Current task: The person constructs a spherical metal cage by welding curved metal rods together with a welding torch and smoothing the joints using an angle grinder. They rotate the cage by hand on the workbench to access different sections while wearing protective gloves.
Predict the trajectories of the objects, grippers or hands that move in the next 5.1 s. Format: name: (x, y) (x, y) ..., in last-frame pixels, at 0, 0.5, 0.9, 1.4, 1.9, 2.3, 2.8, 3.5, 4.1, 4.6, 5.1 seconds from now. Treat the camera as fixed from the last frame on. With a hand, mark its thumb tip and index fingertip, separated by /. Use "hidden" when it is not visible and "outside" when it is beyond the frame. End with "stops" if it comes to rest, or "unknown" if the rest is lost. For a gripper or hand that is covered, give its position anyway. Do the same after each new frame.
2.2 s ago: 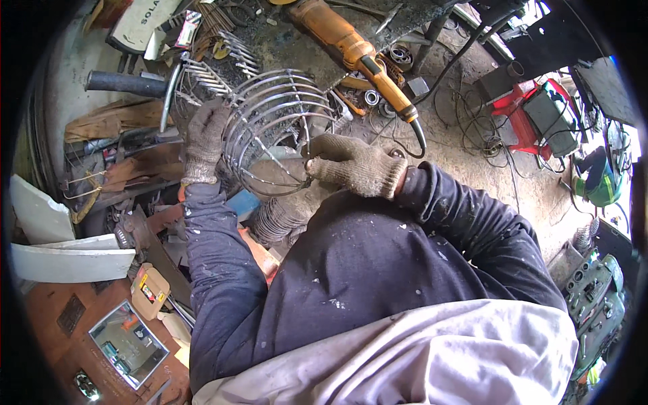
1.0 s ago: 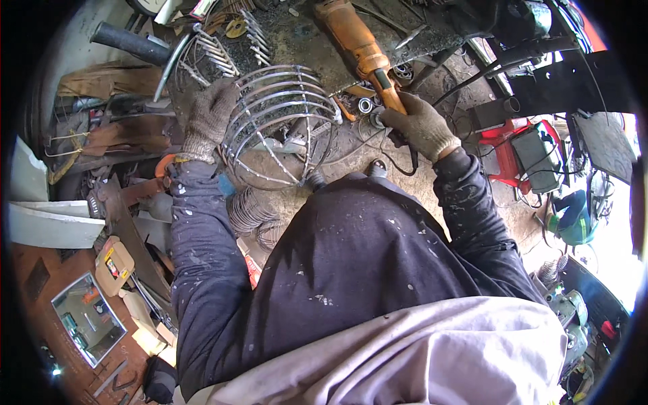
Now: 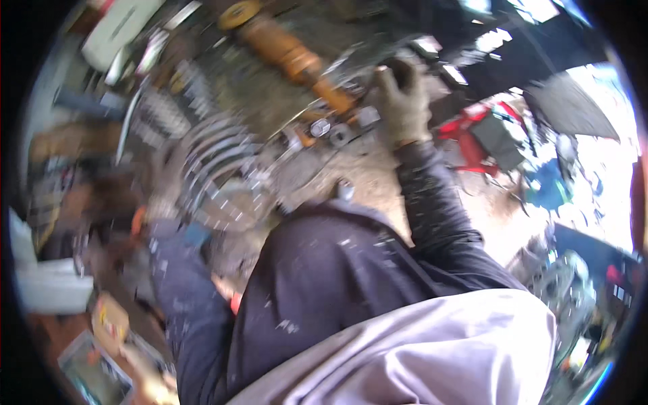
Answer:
spherical metal wire cage: (225, 170) (224, 171) (228, 174) (233, 171) (241, 167) (234, 170) stops
welding electrode holder: (455, 46) (462, 41) (465, 38) (514, 121) (444, 182) (382, 179) (369, 161) (355, 154) stops
left hand: (183, 142)/(189, 143) (172, 155)/(170, 150) (181, 145)/(186, 143) (184, 143)/(190, 142) (194, 137)/(196, 134) (182, 143)/(185, 138) (172, 150)/(173, 145) (174, 150)/(175, 145) stops
right hand: (380, 71)/(392, 62) (438, 37)/(469, 55) (446, 30)/(458, 39) (506, 106)/(507, 104) (444, 207)/(449, 179) (386, 206)/(391, 185) (374, 194)/(368, 177) (363, 187)/(358, 172) stops

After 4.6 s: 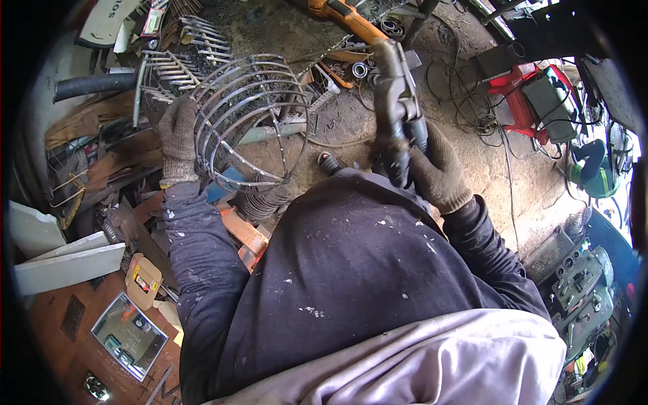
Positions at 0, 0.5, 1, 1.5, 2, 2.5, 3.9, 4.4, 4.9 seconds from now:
welding electrode holder: (397, 109) (403, 105) (400, 102) (391, 109) (390, 108) (401, 108) hidden (395, 108) (422, 111)

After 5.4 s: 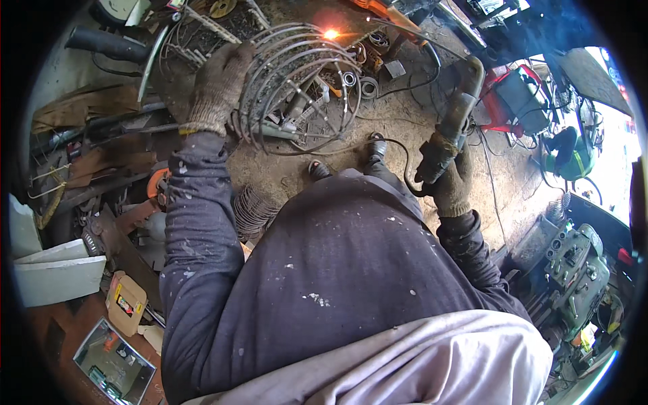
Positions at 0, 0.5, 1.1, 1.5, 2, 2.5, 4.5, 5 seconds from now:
spherical metal wire cage: (298, 88) (300, 72) (315, 65) (331, 68) (334, 72) (338, 71) (337, 74) (329, 80)
welding electrode holder: (452, 124) (445, 182) (299, 228) (285, 206) (283, 203) (281, 200) (271, 202) (324, 228)
left hand: (249, 46)/(244, 54) (249, 42)/(252, 34) (242, 36)/(249, 33) (261, 43)/(259, 41) (260, 46)/(258, 44) (262, 47)/(259, 43) (262, 51)/(254, 45) (268, 43)/(257, 39)
right hand: (440, 148)/(437, 130) (424, 197)/(429, 172) (332, 232)/(331, 208) (317, 222)/(317, 199) (314, 218)/(315, 197) (316, 215)/(313, 195) (308, 219)/(304, 201) (328, 226)/(337, 213)

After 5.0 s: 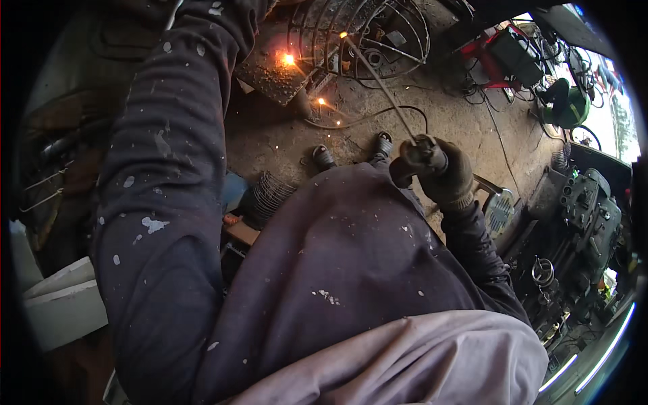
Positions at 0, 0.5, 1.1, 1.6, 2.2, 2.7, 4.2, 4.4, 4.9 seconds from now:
spherical metal wire cage: (358, 38) (355, 29) (355, 24) (341, 26) (357, 18) stops
welding electrode holder: (420, 160) (458, 139) (547, 95) hidden outside stops
curved metal rod: hidden hidden hidden hidden hidden hidden (377, 8) (360, 10) (353, 7)
left hand: outside outside outside outside outside (180, 32)/(171, 41) (357, 62)/(354, 67) (353, 78)/(348, 77) (342, 77)/(328, 77)
right hand: (417, 162)/(427, 145) (439, 152)/(455, 142) (520, 103)/(527, 98) unknown

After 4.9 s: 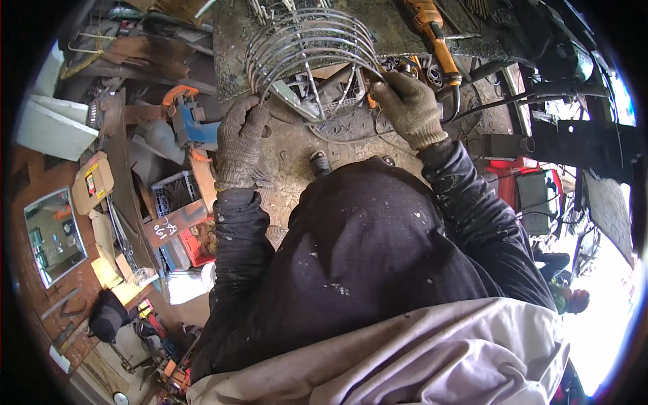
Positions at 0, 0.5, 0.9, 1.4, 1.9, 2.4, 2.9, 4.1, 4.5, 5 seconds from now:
curved metal rod: (319, 55) (327, 65) (330, 70) (328, 77) (327, 79) (330, 78) (324, 74) (322, 66) (316, 65) (323, 65)
left hand: (265, 110)/(263, 104) (270, 120)/(272, 110) (269, 119)/(272, 107) (269, 123)/(271, 114) (266, 125)/(267, 116) (266, 122)/(266, 113) (260, 119)/(263, 113) (251, 110)/(254, 107) (247, 108)/(250, 105) (261, 111)/(262, 103)
right hand: (377, 88)/(379, 79) (393, 88)/(391, 86) (394, 92)/(392, 89) (391, 92)/(385, 92) (390, 92)/(384, 92) (449, 85)/(442, 76) (500, 104)/(493, 92) (377, 88)/(354, 89) (383, 85)/(365, 86) (383, 87)/(377, 92)

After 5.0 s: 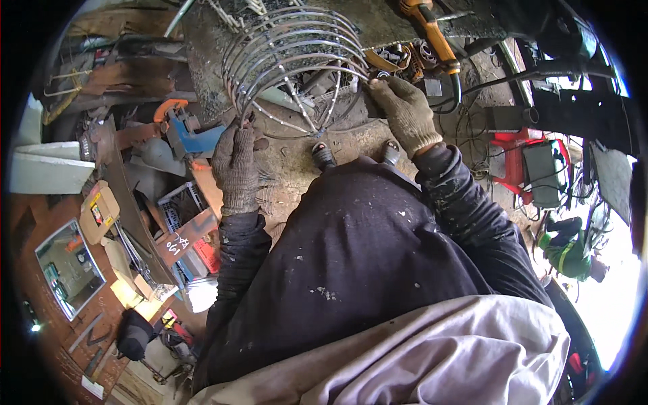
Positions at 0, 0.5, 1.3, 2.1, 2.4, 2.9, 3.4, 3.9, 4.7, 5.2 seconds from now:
curved metal rod: (304, 70) (307, 75) (308, 77) (310, 80) (311, 79) (309, 77) (295, 79) (296, 75) (296, 74) (303, 73)
right hand: (372, 84)/(366, 89) (380, 86)/(374, 93) (381, 85)/(375, 91) (382, 86)/(375, 91) (437, 79)/(430, 66) (555, 60)/(567, 77) (543, 49)/(560, 72) (550, 48)/(563, 65) (608, 119)/(608, 108) (576, 78)/(565, 53)

